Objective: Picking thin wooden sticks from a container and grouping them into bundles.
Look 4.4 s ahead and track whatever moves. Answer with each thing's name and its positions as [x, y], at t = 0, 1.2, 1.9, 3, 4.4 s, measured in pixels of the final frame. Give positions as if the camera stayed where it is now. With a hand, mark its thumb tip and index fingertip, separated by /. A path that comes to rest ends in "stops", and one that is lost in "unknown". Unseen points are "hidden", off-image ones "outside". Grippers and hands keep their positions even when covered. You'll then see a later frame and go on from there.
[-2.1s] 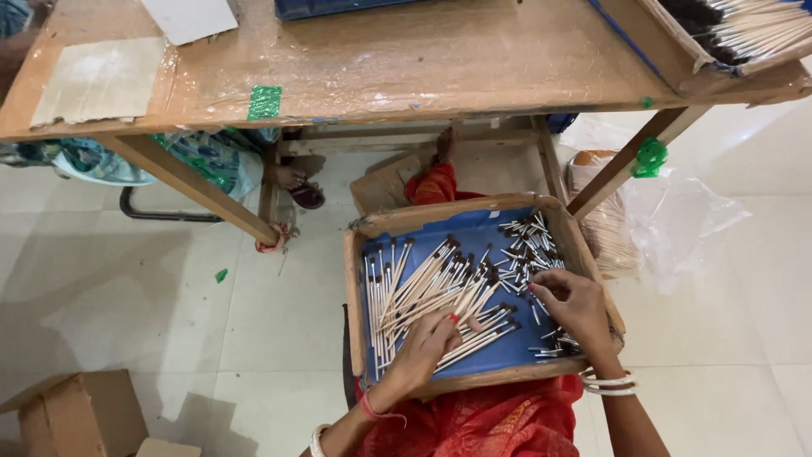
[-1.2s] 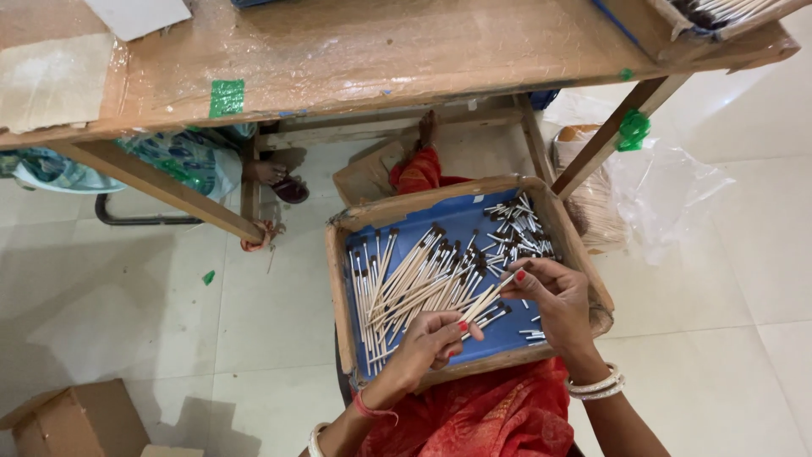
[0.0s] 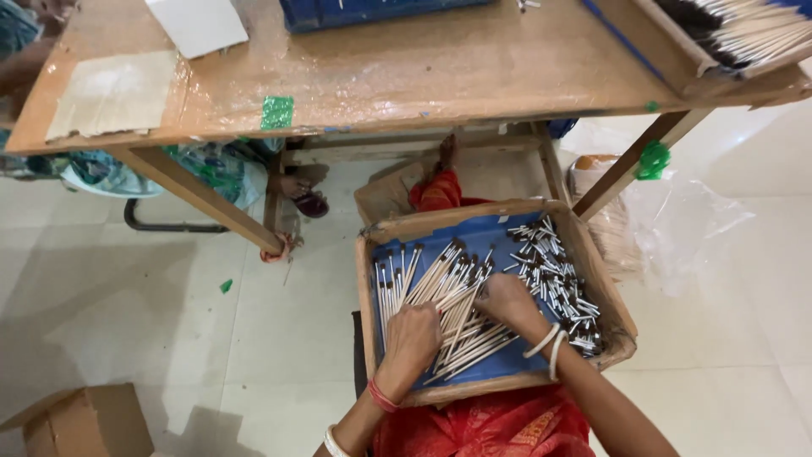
bundle of dark-tipped wooden brush sticks: [444, 302] [444, 302] [444, 302] [444, 302] [429, 286]
left hand: [432, 316]/[428, 319] [446, 307]/[451, 309] [457, 313]/[478, 325] [467, 321]/[484, 338] [414, 277]/[390, 258]
right hand: [472, 301]/[490, 303] [486, 300]/[491, 303] [511, 274]/[504, 271] [520, 278]/[513, 281] [464, 297]/[446, 291]

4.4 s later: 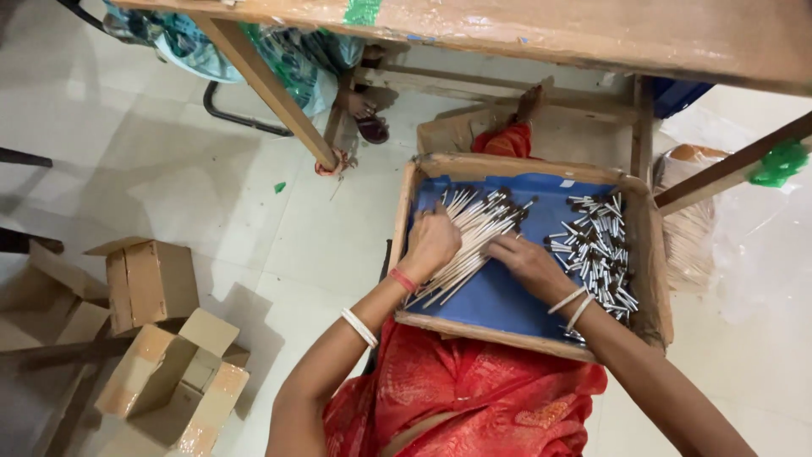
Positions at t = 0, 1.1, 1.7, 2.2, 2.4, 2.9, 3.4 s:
bundle of dark-tipped wooden brush sticks: [467, 241] [471, 225] [499, 226] [505, 213] [508, 204] [519, 207] [520, 197]
left hand: [454, 229]/[433, 203] [472, 228]/[473, 221] [512, 245]/[520, 228] [516, 233]/[521, 209] [521, 235]/[523, 217] [521, 237]/[525, 210] [518, 237]/[519, 207]
right hand: [502, 262]/[485, 251] [526, 245]/[525, 235] [523, 235]/[516, 212] [474, 232]/[486, 194] [480, 229]/[491, 195] [485, 232]/[503, 188] [487, 235]/[496, 200]

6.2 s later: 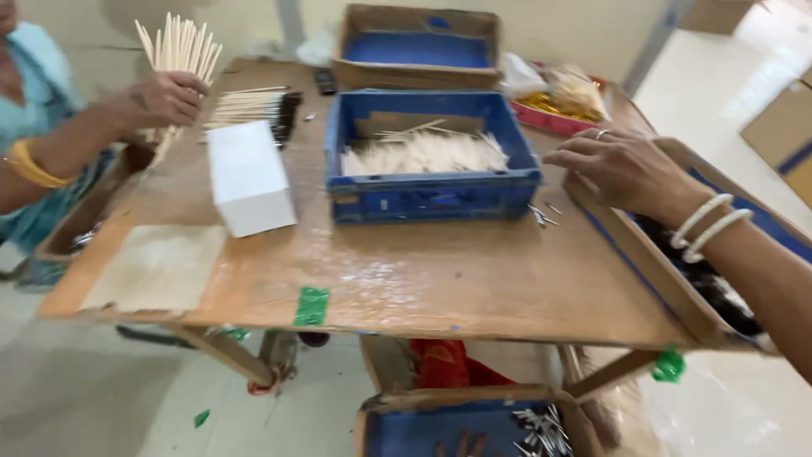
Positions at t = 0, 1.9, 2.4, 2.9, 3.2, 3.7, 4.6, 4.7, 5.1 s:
bundle of plain wooden sticks: hidden [534, 105] [590, 326] outside outside outside outside outside outside
right hand: [578, 170]/[549, 155] [526, 89]/[531, 87] [580, 318]/[575, 302] outside outside outside outside outside outside

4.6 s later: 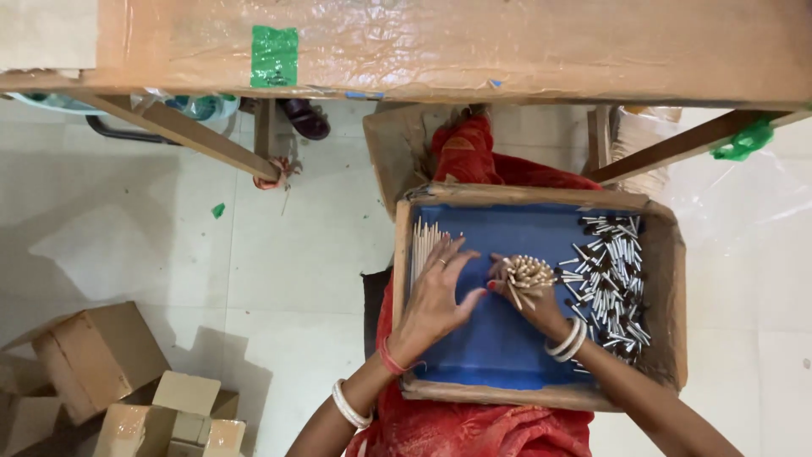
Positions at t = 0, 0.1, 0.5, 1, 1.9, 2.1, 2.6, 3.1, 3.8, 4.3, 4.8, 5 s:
bundle of plain wooden sticks: [524, 275] [521, 276] [526, 317] [480, 288] [473, 292] [473, 293] [491, 303] [487, 308] [475, 302] [466, 295] stops
handful of plain wooden sticks: hidden hidden hidden hidden hidden [509, 299] [536, 280] [533, 291] [510, 293] [552, 253] [519, 315] [525, 312]
left hand: [475, 285]/[472, 258] [499, 303]/[487, 252] [540, 320]/[548, 304] [493, 281]/[501, 278] [496, 296]/[493, 278] [498, 298]/[490, 277] [515, 318]/[505, 299] [506, 310]/[500, 294] [497, 301]/[495, 288] [484, 287]/[493, 270] [489, 287]/[484, 269] [481, 283]/[485, 266]
right hand: [490, 283]/[499, 281] [483, 294]/[493, 290] [515, 338]/[514, 293] [548, 296]/[549, 276] [506, 321]/[503, 315] [516, 326]/[515, 325] [514, 286]/[512, 286] [507, 286]/[507, 288] [511, 273]/[501, 275] [549, 253]/[542, 251] [499, 315]/[488, 299] [500, 309]/[489, 295]

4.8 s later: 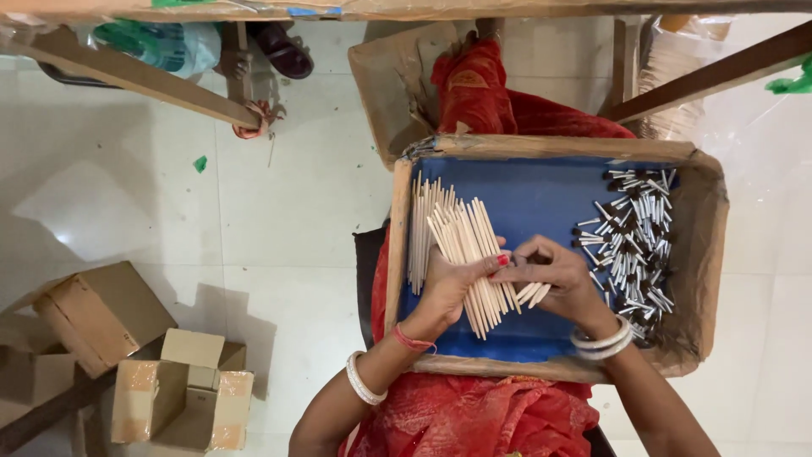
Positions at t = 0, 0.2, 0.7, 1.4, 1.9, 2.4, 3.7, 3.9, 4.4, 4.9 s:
bundle of plain wooden sticks: [473, 264] [472, 264] [477, 270] [473, 270] [472, 269] [474, 273] [455, 273] [464, 271] [458, 286] [445, 277]
handful of plain wooden sticks: [533, 289] [539, 286] [612, 242] [606, 251] [534, 293] [638, 250] [561, 275] [547, 299] [543, 259] [522, 324]
left hand: [500, 259]/[494, 238] [490, 255]/[495, 235] [503, 267]/[500, 247] [493, 261]/[503, 243] [498, 262]/[494, 242] [497, 265]/[504, 247] [472, 255]/[481, 238] [480, 256]/[483, 237] [478, 285]/[482, 271] [465, 267]/[467, 250]
right hand: [511, 289]/[499, 273] [511, 282]/[500, 268] [584, 238]/[563, 244] [571, 227]/[573, 224] [510, 295]/[498, 274] [601, 251]/[577, 244] [558, 295]/[578, 301] [549, 319]/[581, 330] [544, 277]/[552, 265] [549, 306]/[530, 295]

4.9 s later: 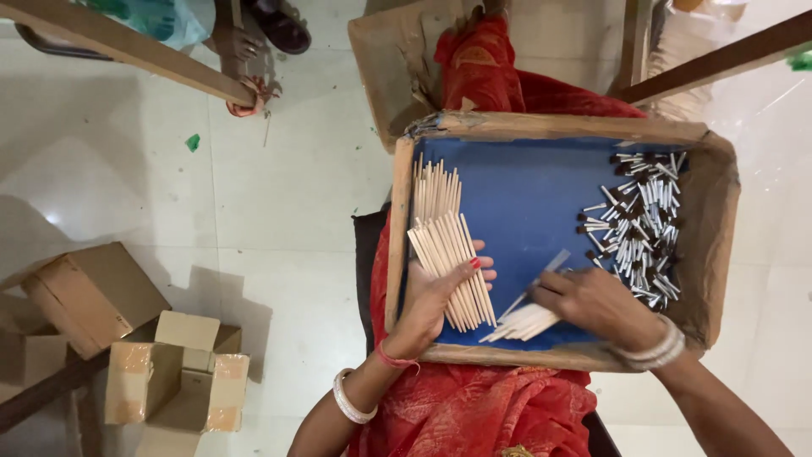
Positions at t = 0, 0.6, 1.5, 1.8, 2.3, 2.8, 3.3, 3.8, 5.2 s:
bundle of plain wooden sticks: [453, 270] [440, 266] [436, 262] [445, 270] [443, 270] [449, 272] [450, 275] [460, 285] [460, 284]
handful of plain wooden sticks: [530, 317] [535, 246] [499, 281] [548, 228] [577, 259] [537, 305] [586, 288] [540, 218] [578, 226]
left hand: [475, 261]/[477, 242] [465, 260]/[464, 239] [459, 257]/[456, 237] [470, 264]/[468, 244] [467, 260]/[463, 237] [472, 264]/[467, 241] [475, 266]/[479, 252] [490, 281]/[494, 260] [480, 271]/[490, 256]
right hand: [559, 299]/[539, 287] [539, 267]/[537, 251] [498, 297]/[500, 271] [541, 256]/[544, 239] [544, 262]/[539, 264] [500, 291]/[492, 278] [547, 291]/[530, 283] [497, 249]/[504, 235] [532, 235]/[536, 230]

